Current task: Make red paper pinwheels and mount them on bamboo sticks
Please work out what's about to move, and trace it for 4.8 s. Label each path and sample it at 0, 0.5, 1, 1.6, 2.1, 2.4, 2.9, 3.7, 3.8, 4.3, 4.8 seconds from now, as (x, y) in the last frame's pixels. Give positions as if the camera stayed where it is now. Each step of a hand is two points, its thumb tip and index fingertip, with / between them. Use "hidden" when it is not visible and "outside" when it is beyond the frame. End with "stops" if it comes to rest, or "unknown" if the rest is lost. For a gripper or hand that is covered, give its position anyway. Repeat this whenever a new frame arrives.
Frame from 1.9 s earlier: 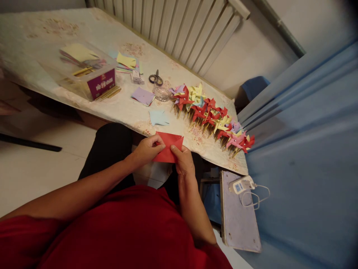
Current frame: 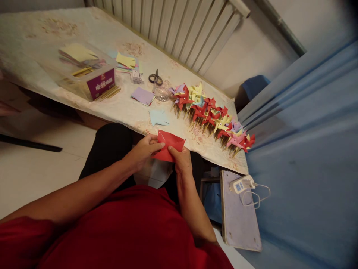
red paper pinwheel sheet: (169, 146) (167, 146) (162, 143) (163, 142) (164, 141) (165, 141) (166, 141) (166, 141) (166, 141) (167, 148) (167, 152)
left hand: (167, 144)/(163, 140) (168, 148)/(168, 144) (165, 143)/(164, 140) (164, 143)/(165, 140) (166, 146)/(167, 144) (167, 147)/(167, 144) (167, 148)/(166, 145) (167, 148)/(166, 145) (167, 148)/(166, 145) (165, 154)/(165, 152) (164, 156)/(166, 157)
right hand: (168, 146)/(169, 143) (165, 146)/(167, 144) (179, 145)/(180, 143) (171, 153)/(167, 150) (167, 152)/(166, 152) (167, 149)/(167, 153) (167, 149)/(168, 154) (166, 149)/(168, 154) (166, 149)/(167, 154) (178, 144)/(180, 137) (167, 154)/(168, 157)

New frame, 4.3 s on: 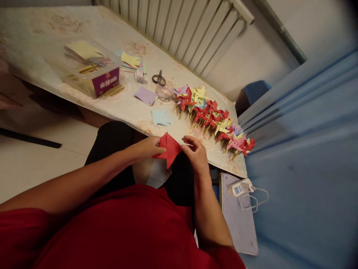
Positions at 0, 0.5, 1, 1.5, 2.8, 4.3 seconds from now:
left hand: (167, 154)/(167, 152) (167, 156)/(168, 157) (173, 149)/(170, 151) (175, 149)/(173, 146) (170, 146)/(170, 144) (173, 150)/(169, 152)
right hand: (181, 145)/(183, 139) (169, 154)/(170, 158) (171, 151)/(171, 153) (172, 146)/(172, 147) (183, 148)/(183, 146) (171, 153)/(172, 154)

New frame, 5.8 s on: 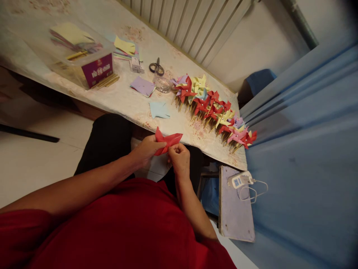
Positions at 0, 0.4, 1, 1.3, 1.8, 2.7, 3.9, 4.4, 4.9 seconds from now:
red paper pinwheel sheet: (167, 141) (168, 141) (170, 143) (170, 146) (167, 153) (169, 146) (166, 144) stops
left hand: (168, 145)/(166, 145) (168, 146)/(167, 144) (170, 145)/(171, 142) (170, 147)/(172, 146) (167, 154)/(165, 153) (169, 142)/(168, 144) stops
right hand: (170, 148)/(171, 151) (169, 148)/(170, 151) (182, 141)/(178, 143) (173, 143)/(171, 143) (170, 149)/(171, 149) (171, 144)/(172, 147) (176, 140)/(175, 142) (178, 152)/(177, 152) (173, 152)/(171, 149)

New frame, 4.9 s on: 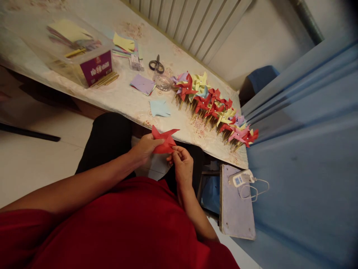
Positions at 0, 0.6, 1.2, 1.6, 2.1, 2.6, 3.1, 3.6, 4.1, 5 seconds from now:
right hand: (173, 151)/(172, 148) (169, 148)/(169, 146) (171, 145)/(171, 151) (170, 147)/(171, 151) (169, 146)/(169, 152) (169, 147)/(169, 152) (169, 147)/(169, 153) (168, 146)/(169, 152) (180, 142)/(180, 145) (168, 145)/(168, 148)

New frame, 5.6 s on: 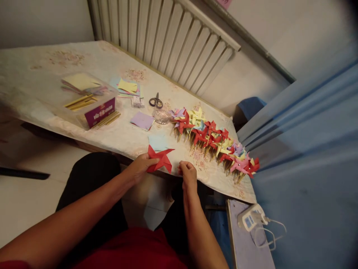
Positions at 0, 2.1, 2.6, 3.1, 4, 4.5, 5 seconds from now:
red paper pinwheel sheet: (161, 159) (141, 109) (141, 110) (142, 110) (152, 117) (160, 121) (162, 124)
left hand: (163, 160)/(164, 158) (141, 112)/(138, 110) (142, 111)/(139, 111) (142, 111)/(139, 111) (154, 118)/(150, 118) (161, 122)/(160, 122) (163, 125)/(162, 125)
right hand: (180, 161)/(179, 165) (162, 117)/(163, 118) unknown

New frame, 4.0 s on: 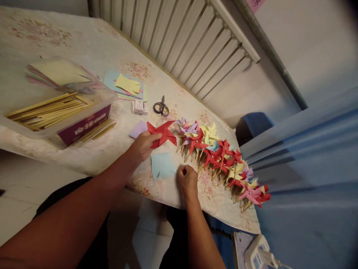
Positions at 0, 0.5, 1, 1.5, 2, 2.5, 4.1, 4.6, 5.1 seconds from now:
red paper pinwheel sheet: (162, 134) (171, 140) (173, 142) (173, 145) (177, 150) stops
small metal pin: hidden hidden hidden (186, 165) (181, 154) (179, 153) (178, 154) (177, 155) hidden
left hand: (164, 135)/(159, 135) (172, 141)/(171, 140) (174, 144)/(172, 143) (175, 147)/(174, 146) (180, 153)/(180, 151) unknown
right hand: (183, 171)/(179, 173) (181, 171)/(178, 173) (182, 172)/(178, 173) (187, 169)/(184, 172) (184, 154)/(181, 156) (181, 154)/(179, 156) (180, 154)/(178, 158) stops

